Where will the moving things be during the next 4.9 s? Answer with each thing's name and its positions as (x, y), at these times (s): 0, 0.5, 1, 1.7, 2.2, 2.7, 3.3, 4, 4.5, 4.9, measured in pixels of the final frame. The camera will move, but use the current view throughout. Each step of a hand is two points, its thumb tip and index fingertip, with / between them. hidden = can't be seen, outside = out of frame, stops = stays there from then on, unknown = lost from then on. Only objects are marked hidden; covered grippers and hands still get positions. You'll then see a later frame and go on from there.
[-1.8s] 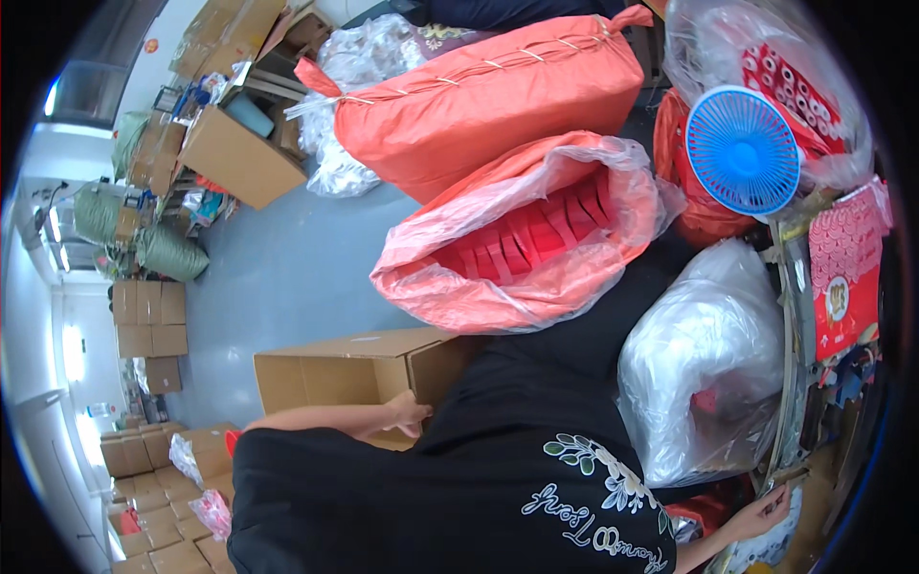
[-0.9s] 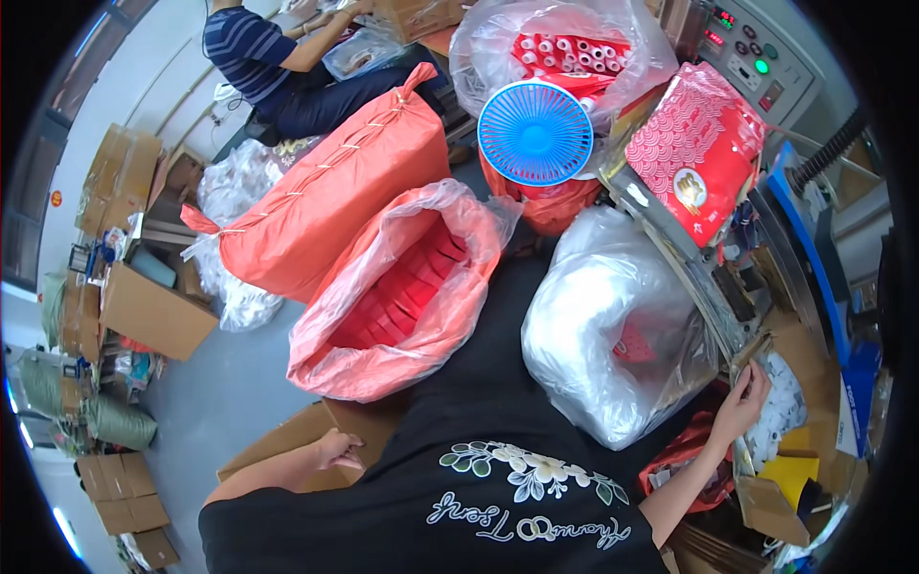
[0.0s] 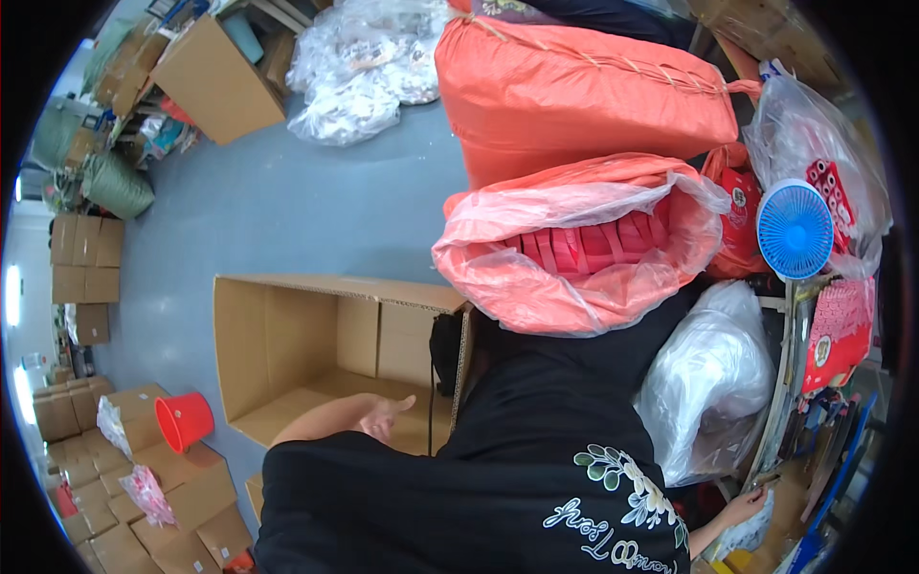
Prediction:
red printed pouch: (839, 336) (839, 336) (839, 336) (839, 336) (839, 336) (818, 341) (753, 431) (763, 443) stops
red printed pouch: hidden hidden hidden hidden hidden hidden (833, 336) (833, 336) (833, 337) (800, 384)
white plastic spout: hidden hidden hidden hidden hidden hidden (762, 489) (794, 434) hidden hidden
left hand: (416, 401)/(389, 426) (427, 334)/(434, 339) (446, 318)/(451, 324) (483, 297)/(483, 305) (649, 354)/(635, 350) (762, 368)/(799, 355) (743, 416)/(747, 417) (776, 433)/(765, 433) (788, 383)/(804, 364) (784, 375)/(789, 374)
right hand: (761, 489)/(767, 484) (759, 485)/(766, 476) (756, 486)/(763, 477) (748, 486)/(758, 480) (746, 491)/(757, 491) (746, 489)/(750, 490) (761, 488)/(764, 492) (767, 490)/(771, 490) (745, 493)/(756, 491) (744, 514)/(749, 513)

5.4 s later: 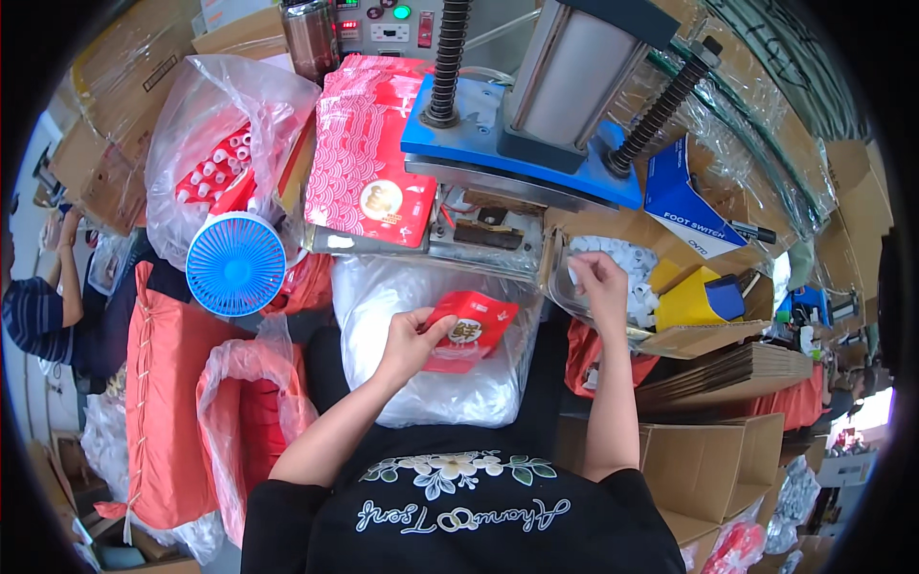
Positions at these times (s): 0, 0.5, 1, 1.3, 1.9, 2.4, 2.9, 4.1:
red printed pouch: (468, 324) (475, 316) (481, 279) (487, 270) hidden hidden hidden hidden
red printed pouch: (370, 177) (370, 177) (370, 177) (375, 218) (473, 327) (487, 302) (478, 282) hidden
red printed pouch: hidden hidden hidden hidden (367, 163) (367, 163) (367, 163) (475, 320)
white plastic spout: (576, 277) (495, 292) hidden hidden hidden hidden hidden hidden
white plastic spout: hidden hidden hidden (590, 263) (496, 293) (514, 255) hidden hidden
left hand: (454, 319)/(455, 321) (462, 313)/(463, 314) (467, 242)/(469, 250) (387, 260)/(380, 231) (457, 322)/(458, 317) (481, 292)/(480, 297) (456, 239)/(453, 237) (461, 320)/(465, 315)
right hand: (568, 265)/(568, 264) (496, 298)/(490, 268) (582, 257)/(589, 246) (588, 270)/(592, 251) (494, 300)/(497, 286) (519, 277)/(525, 250) (583, 295)/(590, 285) (512, 318)/(508, 301)

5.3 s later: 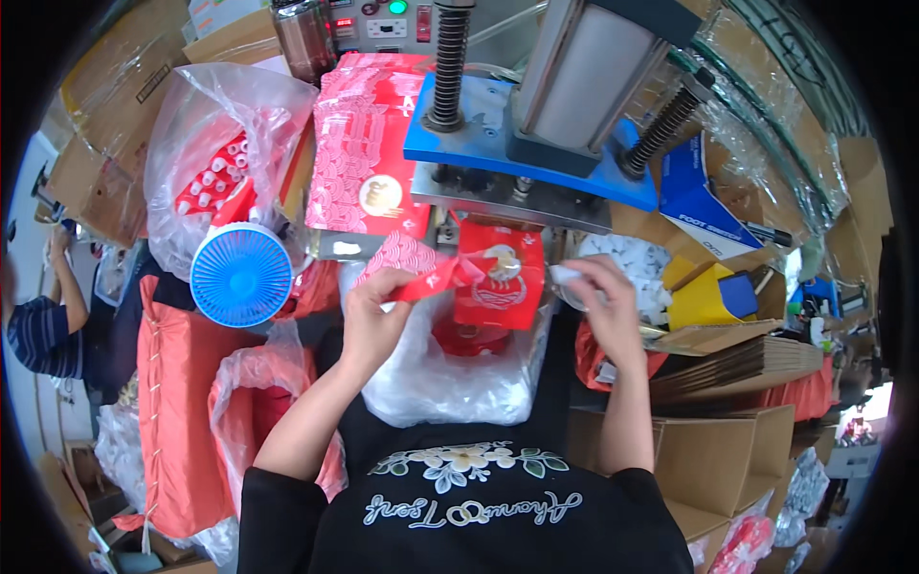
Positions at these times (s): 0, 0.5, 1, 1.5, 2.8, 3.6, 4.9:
red printed pouch: (414, 268) (489, 302) (500, 272) (500, 272) hidden hidden hidden
red printed pouch: (369, 169) (369, 169) (369, 173) (428, 294) (501, 275) hidden hidden
red printed pouch: hidden hidden hidden (364, 174) (380, 211) (490, 303) hidden
red printed pouch: hidden hidden hidden hidden hidden (372, 169) (483, 310)
white plastic spout: (563, 274) (508, 247) hidden hidden hidden hidden hidden
white plastic spout: hidden hidden (595, 252) (518, 285) hidden hidden hidden
white plastic spout: hidden hidden hidden hidden (621, 274) (510, 248) hidden
left hand: (411, 295)/(414, 281) (477, 290)/(476, 298) (439, 235)/(420, 203) (432, 313)/(432, 308) (377, 267)/(379, 253) (485, 294)/(483, 300) (468, 305)/(466, 305)
right hand: (574, 284)/(568, 268) (547, 275)/(549, 249) (595, 253)/(595, 238) (526, 297)/(529, 279) (618, 275)/(624, 266) (534, 273)/(543, 243) (513, 285)/(520, 258)

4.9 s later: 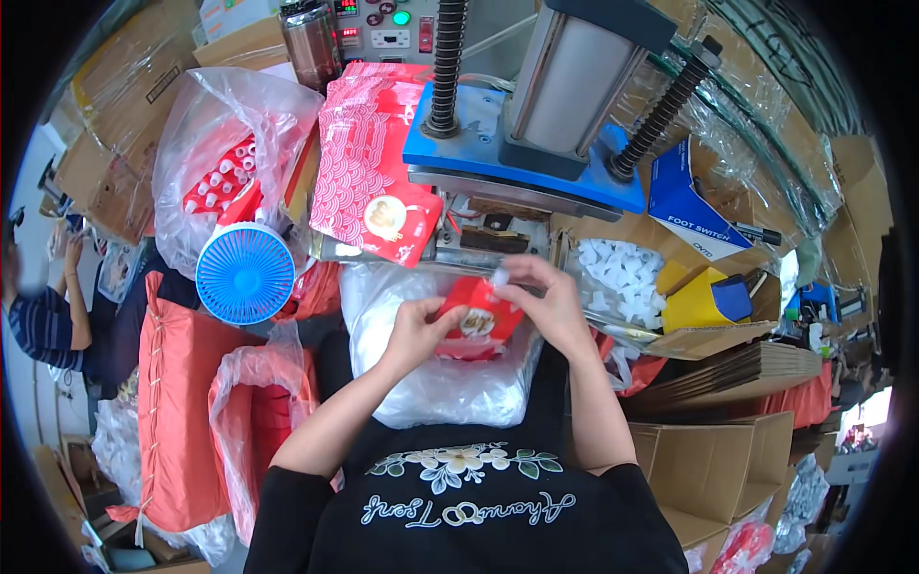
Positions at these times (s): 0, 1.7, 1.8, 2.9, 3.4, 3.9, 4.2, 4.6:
red printed pouch: (375, 195) (491, 290) (490, 290) hidden hidden hidden hidden hidden
red printed pouch: hidden (368, 176) (368, 176) (466, 342) (493, 296) (493, 283) (493, 283) hidden
red printed pouch: hidden hidden hidden (372, 202) (372, 202) (381, 231) (436, 280) (478, 317)
white plastic spout: hidden hidden hidden (504, 330) (503, 228) hidden hidden hidden
white plastic spout: hidden hidden hidden hidden hidden (581, 275) (573, 288) (537, 294)
left hand: (461, 311)/(459, 311) (487, 258)/(489, 268) (485, 258)/(486, 268) (453, 347)/(458, 337) (482, 266)/(485, 271) (386, 284)/(382, 243) (436, 308)/(435, 301) (464, 324)/(461, 322)
right hand: (504, 291)/(512, 265) (591, 277)/(596, 267) (589, 276)/(594, 267) (495, 341)/(506, 323) (575, 261)/(578, 246) (583, 276)/(585, 262) (580, 272)/(577, 273) (548, 286)/(549, 279)

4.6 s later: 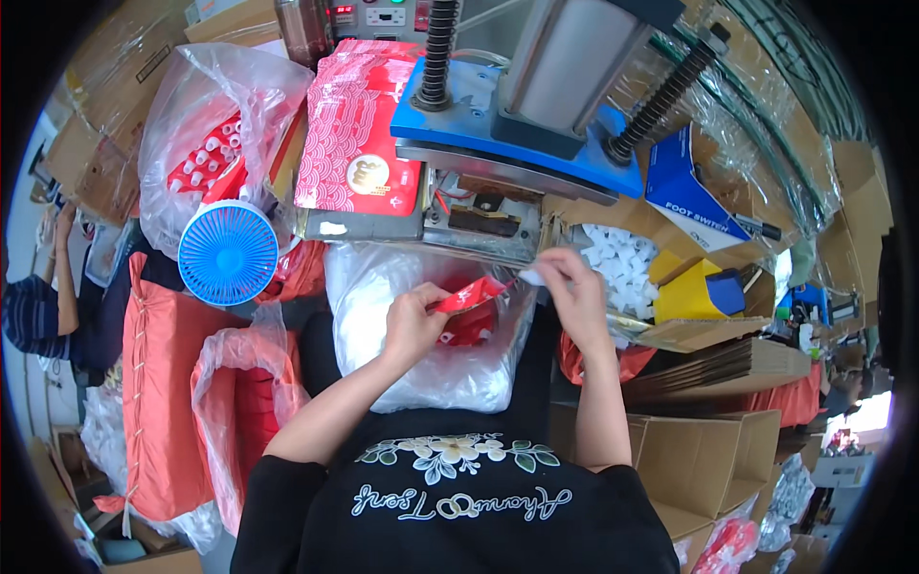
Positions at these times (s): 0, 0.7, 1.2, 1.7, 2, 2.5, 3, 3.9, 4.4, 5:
red printed pouch: (468, 297) (481, 270) (488, 265) hidden hidden hidden hidden hidden hidden hidden
red printed pouch: (359, 151) (359, 151) (362, 209) (458, 321) (477, 278) (479, 266) (479, 266) hidden hidden hidden
red printed pouch: hidden hidden hidden (359, 153) (359, 153) (361, 170) (447, 308) (481, 256) (481, 256) hidden
red printed pouch: hidden hidden hidden hidden hidden hidden (361, 165) (363, 175) (447, 302) (481, 305)
white plastic spout: hidden hidden (590, 248) (484, 295) (488, 209) (487, 229) (486, 248) hidden hidden hidden
white plastic spout: hidden hidden hidden hidden hidden (576, 262) (487, 299) (486, 252) (486, 227) hidden
white plastic spout: hidden hidden hidden hidden hidden hidden hidden hidden (482, 295) (510, 264)
left hand: (454, 304)/(451, 302) (476, 240)/(479, 249) (365, 250)/(370, 237) (448, 315)/(449, 310) (471, 247)/(473, 255) (392, 238)/(374, 200) (436, 323)/(441, 311) (390, 247)/(378, 204) (439, 315)/(437, 308) (475, 304)/(469, 307)
right hand: (542, 268)/(543, 261) (593, 256)/(598, 242) (589, 254)/(593, 239) (488, 303)/(488, 285) (572, 251)/(581, 240) (570, 265)/(574, 257) (490, 307)/(487, 290) (599, 256)/(604, 250) (491, 300)/(496, 283) (511, 273)/(509, 261)

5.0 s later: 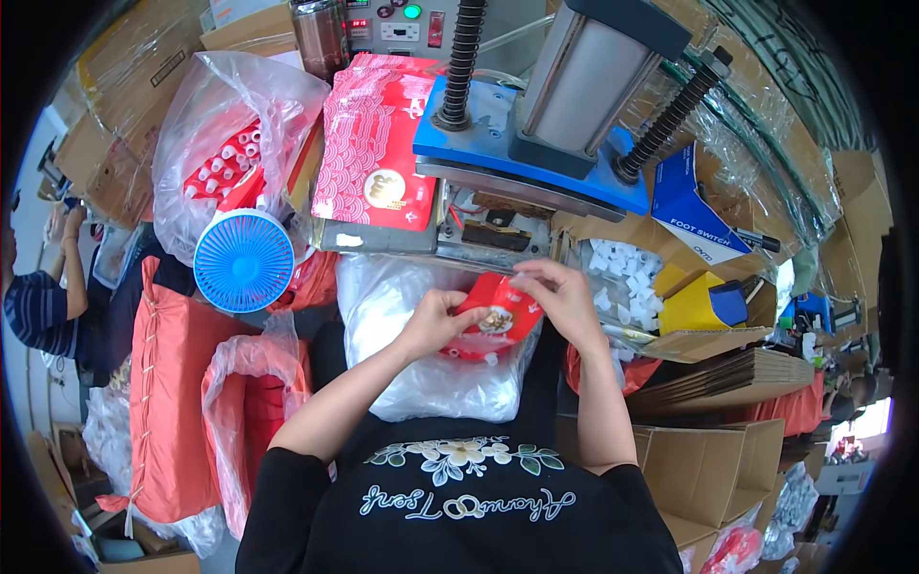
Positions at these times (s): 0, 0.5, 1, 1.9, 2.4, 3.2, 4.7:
red printed pouch: (492, 316) (495, 311) (485, 283) hidden hidden hidden hidden
red printed pouch: (375, 164) (375, 164) (375, 164) (476, 335) (488, 282) (490, 270) hidden
red printed pouch: hidden hidden hidden (374, 169) (374, 169) (433, 299) (483, 272)
red printed pouch: hidden hidden hidden hidden hidden (372, 163) (467, 309)
white plastic spout: hidden hidden hidden (501, 304) (499, 280) (497, 240) hidden
white plastic spout: hidden hidden hidden hidden hidden (498, 307) (493, 249)
left hand: (485, 315)/(479, 319) (491, 304)/(490, 307) (475, 247)/(473, 244) (461, 323)/(459, 323) (477, 247)/(481, 252) (434, 323)/(439, 311) (447, 318)/(447, 314)
right hand: (521, 285)/(518, 274) (527, 278)/(527, 259) (585, 308)/(587, 294) (504, 310)/(500, 286) (591, 270)/(592, 258) (505, 306)/(506, 294) (510, 298)/(518, 283)

